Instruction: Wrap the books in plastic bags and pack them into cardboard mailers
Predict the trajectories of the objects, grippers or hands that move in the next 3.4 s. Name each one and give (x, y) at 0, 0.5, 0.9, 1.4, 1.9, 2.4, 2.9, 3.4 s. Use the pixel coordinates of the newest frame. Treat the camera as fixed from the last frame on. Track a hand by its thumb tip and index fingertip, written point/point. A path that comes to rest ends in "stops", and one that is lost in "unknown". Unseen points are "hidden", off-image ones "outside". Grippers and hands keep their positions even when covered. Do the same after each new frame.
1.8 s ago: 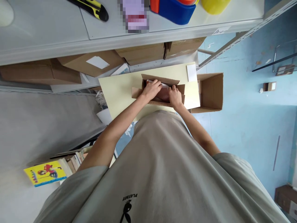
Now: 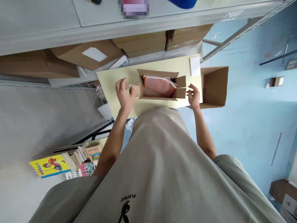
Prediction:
small cardboard mailer box: (159, 85) (157, 88) (157, 87) (157, 85) (155, 88) (155, 91) (154, 101) (154, 101)
orange and blue tape dispenser: (182, 3) (182, 3) (182, 3) (182, 3) (182, 3) (182, 3) outside (161, 64)
left hand: (135, 85)/(134, 79) (153, 103)/(149, 92) (150, 89)/(138, 71) (150, 89)/(146, 76) (143, 90)/(144, 84) (142, 93)/(143, 88) (158, 11)/(163, 15) (154, 81)/(152, 82)
right hand: (189, 89)/(187, 82) (169, 97)/(169, 90) (172, 89)/(174, 78) (171, 92)/(170, 83) (170, 89)/(169, 85) (172, 91)/(169, 86) outside (162, 69)/(168, 62)

